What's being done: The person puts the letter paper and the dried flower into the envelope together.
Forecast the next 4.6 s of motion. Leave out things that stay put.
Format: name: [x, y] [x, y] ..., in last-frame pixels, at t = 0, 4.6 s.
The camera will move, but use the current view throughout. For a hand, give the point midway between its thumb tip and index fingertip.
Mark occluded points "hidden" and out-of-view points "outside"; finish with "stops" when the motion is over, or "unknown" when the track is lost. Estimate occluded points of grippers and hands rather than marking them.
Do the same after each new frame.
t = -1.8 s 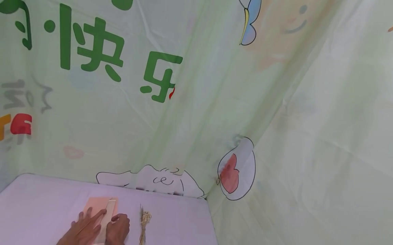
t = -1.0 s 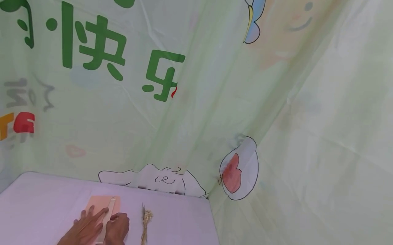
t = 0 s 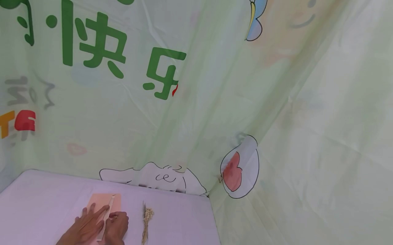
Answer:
right hand: [119, 217] [162, 210]

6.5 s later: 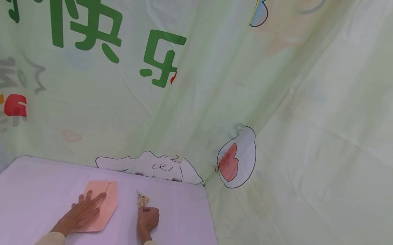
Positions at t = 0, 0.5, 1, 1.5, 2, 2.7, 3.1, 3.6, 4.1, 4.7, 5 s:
small dried flower bunch: [142, 204] [141, 201] [141, 200] [137, 197] [129, 197] [115, 196] [111, 198] [108, 200] [106, 200] stops
right hand: [152, 209] [151, 206] [150, 203] [145, 198] [138, 199] [127, 198] [124, 200] [121, 202] unknown

